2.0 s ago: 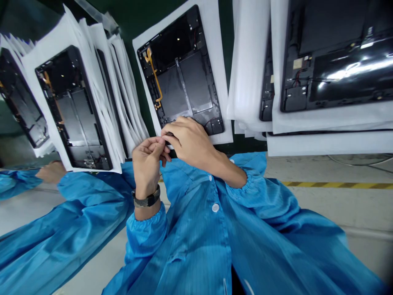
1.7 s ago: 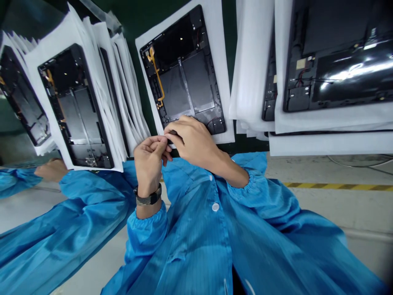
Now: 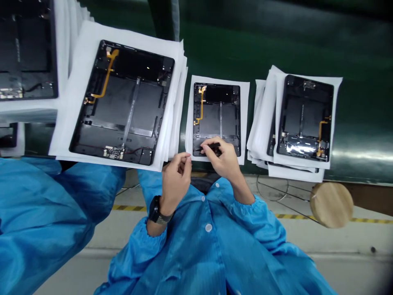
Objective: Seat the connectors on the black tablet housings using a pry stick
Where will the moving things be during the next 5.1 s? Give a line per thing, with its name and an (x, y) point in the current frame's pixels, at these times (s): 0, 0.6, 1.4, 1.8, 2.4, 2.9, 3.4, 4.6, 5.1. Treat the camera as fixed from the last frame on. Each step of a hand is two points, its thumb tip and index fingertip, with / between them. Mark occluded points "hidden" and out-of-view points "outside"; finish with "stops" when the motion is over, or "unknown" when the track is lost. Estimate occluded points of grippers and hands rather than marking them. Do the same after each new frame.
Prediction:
black pry stick: (213, 147) (217, 146) (219, 145) (222, 144) (225, 144) stops
left hand: (190, 159)/(191, 156) (193, 162)/(194, 154) (197, 160)/(201, 153) (197, 160)/(204, 152) (197, 161)/(208, 152) stops
right hand: (204, 146)/(203, 148) (208, 146)/(206, 148) (211, 145)/(210, 147) (214, 145)/(212, 148) (217, 146)/(215, 147) stops

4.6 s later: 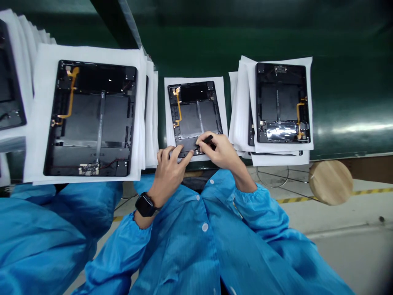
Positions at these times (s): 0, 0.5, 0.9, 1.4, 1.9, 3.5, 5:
black pry stick: (207, 140) (207, 140) (207, 152) (210, 153) (231, 163) (211, 191) (341, 197)
black tablet housing on white foam sheet: (195, 116) (195, 116) (195, 116) (195, 116) (199, 119) outside (53, 132)
left hand: (182, 162)/(193, 152) (182, 162)/(193, 152) (183, 161)/(193, 151) (183, 162)/(194, 152) (180, 149)/(169, 135) outside unknown
right hand: (198, 143)/(198, 145) (199, 143)/(198, 146) (202, 151)/(197, 153) (207, 151)/(203, 151) (223, 161)/(219, 163) (196, 195)/(199, 185) (332, 193)/(313, 187)

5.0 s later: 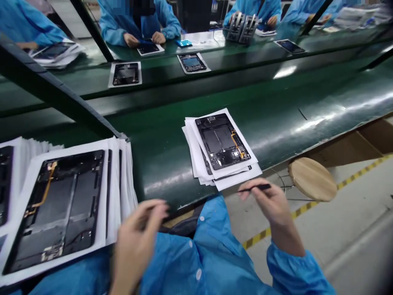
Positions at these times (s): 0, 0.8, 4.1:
black pry stick: (257, 188) (257, 154) hidden
black tablet housing on white foam sheet: (222, 141) (219, 141) (163, 171)
right hand: (251, 187)/(245, 187) (245, 153)/(250, 150) unknown

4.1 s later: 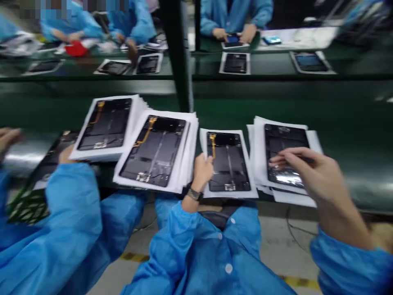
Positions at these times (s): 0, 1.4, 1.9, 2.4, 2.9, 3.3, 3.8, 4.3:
black tablet housing on white foam sheet: (227, 161) (239, 161) stops
left hand: (211, 157)/(214, 159) (248, 198)/(254, 187) (246, 203)/(253, 190) (247, 201)/(252, 189) stops

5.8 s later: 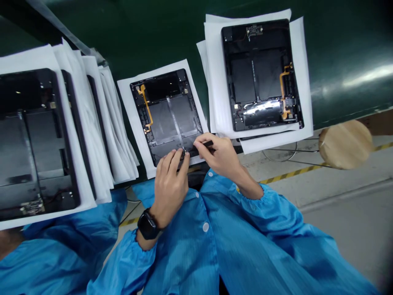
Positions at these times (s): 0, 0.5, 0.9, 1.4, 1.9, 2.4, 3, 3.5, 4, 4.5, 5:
black pry stick: (206, 143) (206, 143) (209, 139) (212, 136) (210, 137) (213, 138) (211, 135) (211, 135) (213, 132) stops
left hand: (181, 169)/(191, 154) (181, 170)/(191, 153) (183, 169)/(191, 152) (185, 166)/(193, 149) (184, 166)/(193, 149) (185, 162)/(193, 147) stops
right hand: (195, 143)/(195, 147) (197, 141)/(196, 146) (198, 138)/(199, 143) (201, 135)/(202, 140) (198, 137)/(199, 141) (202, 135)/(202, 140) (201, 134)/(201, 139) (200, 135)/(200, 140) (201, 133)/(202, 137) stops

